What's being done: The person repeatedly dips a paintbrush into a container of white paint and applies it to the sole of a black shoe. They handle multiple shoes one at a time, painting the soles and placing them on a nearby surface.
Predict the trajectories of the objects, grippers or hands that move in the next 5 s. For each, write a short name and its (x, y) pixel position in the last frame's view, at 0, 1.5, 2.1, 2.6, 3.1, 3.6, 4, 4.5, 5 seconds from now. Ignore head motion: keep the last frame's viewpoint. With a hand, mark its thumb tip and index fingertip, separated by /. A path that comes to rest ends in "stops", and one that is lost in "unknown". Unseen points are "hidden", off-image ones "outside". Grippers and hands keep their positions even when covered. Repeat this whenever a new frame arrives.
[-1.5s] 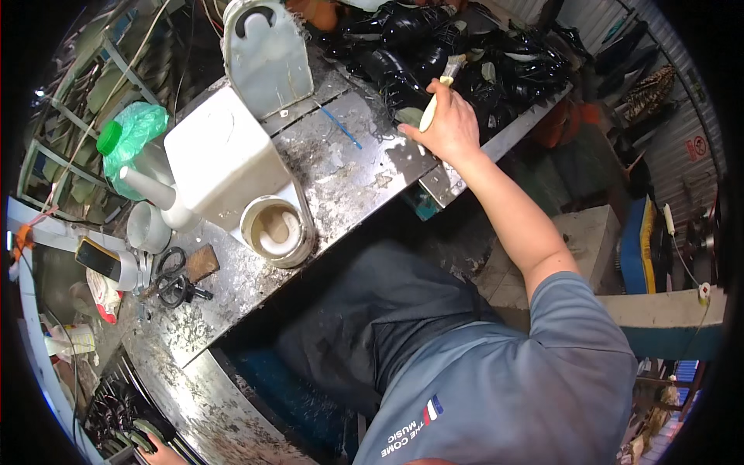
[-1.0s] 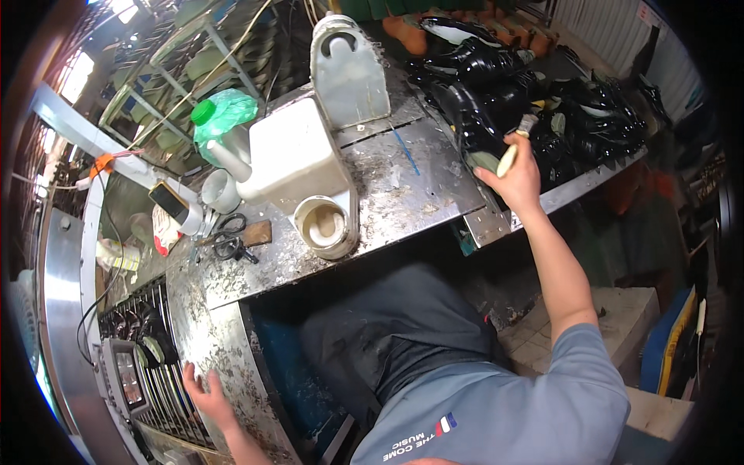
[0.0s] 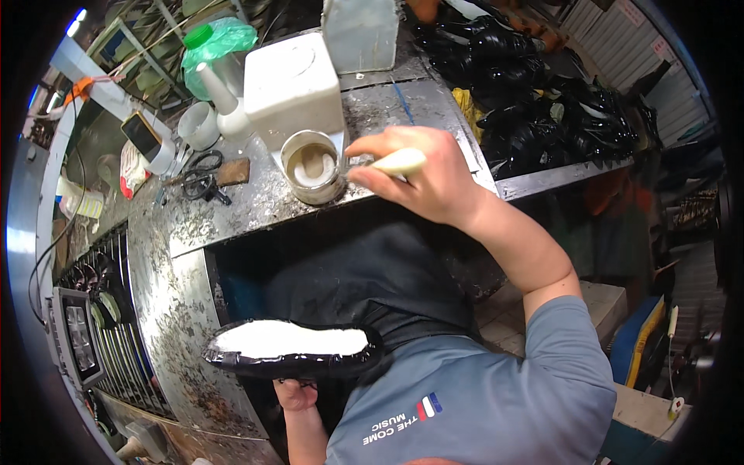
paintbrush with cream handle: (378, 166) (347, 274) (365, 316) (385, 344) (380, 359) (346, 336) (344, 325) (344, 328) (352, 163)
black shoe with white sole: (293, 349) (283, 362) (275, 356) (270, 349) (274, 348) (283, 342) (279, 340) (284, 347) (284, 351)
left hand: (290, 384)/(283, 348) (289, 401)/(287, 381) (269, 382)/(271, 364) (242, 337)/(227, 316) (262, 329)/(216, 298) (334, 379)/(308, 335) (330, 403)/(321, 348) (288, 392)/(307, 338) (262, 381)/(285, 333)
right hand: (357, 175)/(359, 155) (341, 294)/(321, 271) (350, 338)/(340, 323) (378, 363)/(353, 350) (384, 380)/(357, 363) (345, 353)/(309, 342) (336, 332)/(301, 327) (334, 334)/(312, 331) (330, 176)/(326, 161)

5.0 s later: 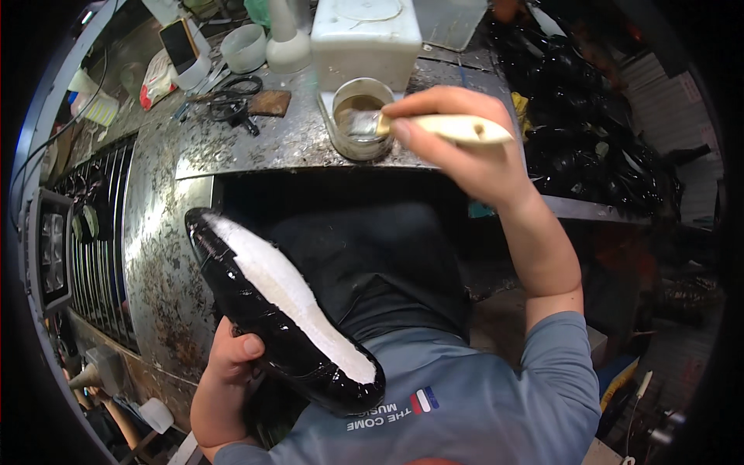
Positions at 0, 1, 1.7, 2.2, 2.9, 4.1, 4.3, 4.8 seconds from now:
paintbrush with cream handle: (424, 127) (417, 128) (388, 303) (418, 348) (417, 339) (379, 219) (395, 208) (397, 210)
black shoe with white sole: (282, 312) (272, 309) (278, 306) (269, 302) (306, 316) (287, 321) (216, 299) (107, 229)
left hand: (254, 343)/(285, 291) (246, 341)/(259, 283) (248, 332)/(263, 283) (225, 305)/(253, 273) (278, 279)/(317, 264) (259, 298)/(325, 286) (201, 333)/(207, 281) (101, 217)/(89, 217)
right hand: (398, 132)/(395, 116) (396, 136)/(397, 117) (356, 317)/(346, 300) (381, 364)/(371, 353) (361, 369)/(347, 362) (370, 247)/(345, 220) (409, 217)/(379, 195) (400, 215)/(386, 204)

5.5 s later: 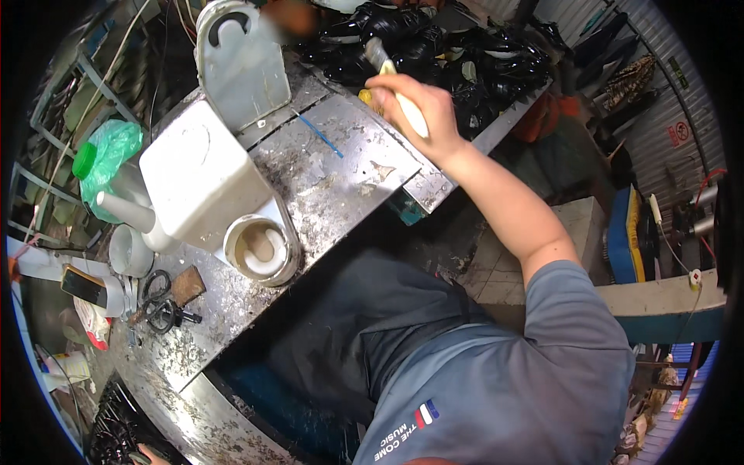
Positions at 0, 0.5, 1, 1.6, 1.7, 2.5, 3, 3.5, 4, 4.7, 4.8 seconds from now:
paintbrush with cream handle: (396, 85) (363, 19) (353, 68) (327, 285) (335, 246) (291, 238) (335, 267) (377, 357) (426, 386) (462, 411) (462, 414)
black shoe with white sole: (393, 23) (404, 26) outside (399, 393) (382, 405) (353, 453) (377, 456) (371, 452) (352, 453) (332, 448) (335, 450)
left hand: (136, 442)/(133, 453) outside (228, 440)/(198, 444) (405, 440)/(381, 360) (397, 444)/(368, 371) (400, 453)/(324, 411) (350, 432)/(326, 459) outside (344, 453)/(348, 463) (308, 422)/(275, 428) (314, 419)/(272, 425)
right hand: (374, 104)/(372, 85) (364, 37)/(362, 19) outside (339, 352)/(300, 310) (315, 293)/(297, 271) (282, 246)/(272, 236) (330, 291)/(305, 271) (367, 378)/(351, 371) (419, 408)/(406, 406) (461, 423)/(443, 431) (463, 426)/(442, 435)

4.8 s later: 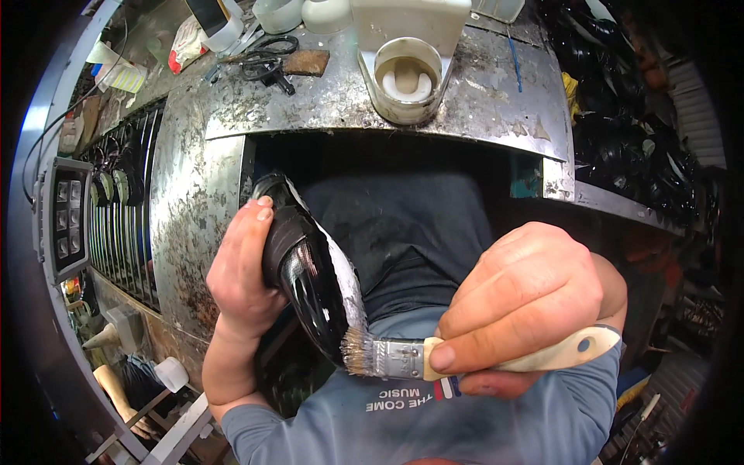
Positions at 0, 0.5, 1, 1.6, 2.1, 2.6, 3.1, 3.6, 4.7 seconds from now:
paintbrush with cream handle: (477, 353) (468, 326) (458, 291) (443, 310) (468, 74) (456, 87) (445, 145) (436, 279) (468, 333)
black shoe with white sole: (309, 273) (318, 280) (318, 274) (317, 283) (324, 287) (311, 285) (309, 284) (317, 279) (341, 286)
left hand: (304, 246)/(268, 208) (354, 313)/(339, 260) (348, 359)/(344, 272) (310, 329)/(333, 260) (275, 305)/(311, 255) (258, 297)/(298, 257) (265, 304)/(301, 254) (271, 295)/(311, 253) (318, 241)/(386, 229)
right hand: (455, 372)/(440, 357) (442, 339)/(421, 324) (432, 300)/(403, 282) (423, 320)/(402, 305) (449, 75)/(449, 60) (446, 85)/(445, 73) (421, 163)/(416, 134) (385, 296)/(377, 277) (406, 354)/(392, 350)

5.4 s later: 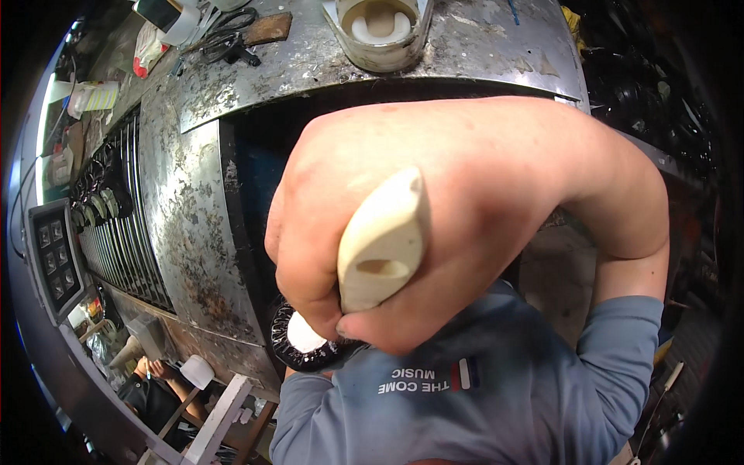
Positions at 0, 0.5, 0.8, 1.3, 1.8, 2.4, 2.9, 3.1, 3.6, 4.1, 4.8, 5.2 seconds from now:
paintbrush with cream handle: (378, 253) (420, 184) (454, 114) (458, 97) (448, 68) (644, 24) (629, 16) (625, 17) hidden hidden (488, 14) outside
black shoe with white sole: (307, 332) (311, 290) (206, 254) (127, 193) (110, 178) (97, 170) (97, 170) (97, 170) (97, 170) hidden hidden hidden
black shoe with white sole: hidden hidden hidden hidden hidden hidden (622, 30) (619, 32) hidden (661, 94) (354, 256) (332, 265)
left hand: (384, 192)/(456, 197) (313, 228)/(403, 233) (191, 282)/(204, 233) (119, 186)/(113, 196) (124, 175)/(111, 191) unknown
right hand: (381, 332)/(372, 317) (393, 244)/(369, 226) (491, 135)/(435, 106) (481, 108)/(453, 92) (438, 81)/(419, 64) unknown

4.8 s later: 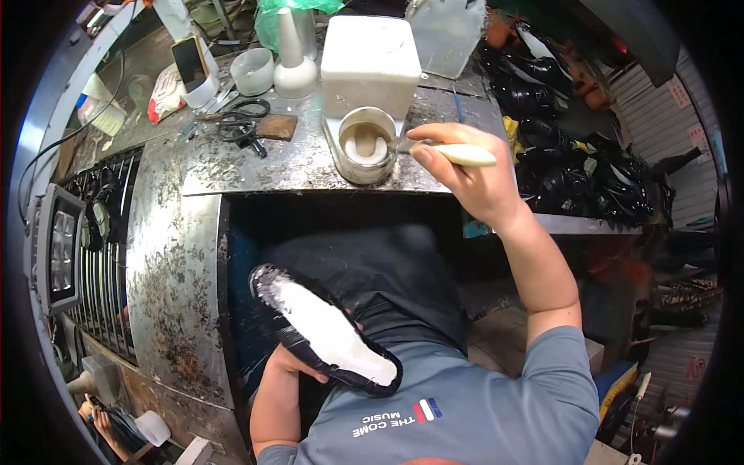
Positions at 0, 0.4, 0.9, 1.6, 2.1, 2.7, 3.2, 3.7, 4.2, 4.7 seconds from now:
paintbrush with cream handle: (442, 151) (409, 132) (411, 152) (405, 265) (406, 302) (443, 351) (446, 353) (430, 310) (414, 301) (404, 320)
black shoe with white sole: (325, 329) (308, 333) (290, 360) (308, 347) (299, 340) (291, 322) (296, 325) (293, 314) (302, 315) (306, 322)
left hand: (324, 390)/(346, 313) (323, 388)/(329, 321) (301, 322)/(293, 299) (293, 371)/(309, 370) (285, 359)/(295, 356) (270, 304)/(252, 281) (293, 307)/(261, 270) (351, 375)/(322, 313) (326, 383)/(305, 305) (284, 349)/(304, 300)
right hand: (413, 151)/(417, 139) (393, 133)/(393, 126) (394, 156)/(396, 144) (387, 281)/(383, 260) (387, 318)/(383, 303) (429, 373)/(415, 355) (435, 376)/(419, 358) (406, 328)/(383, 312) (393, 309)/(369, 298) (383, 330)/(369, 321)

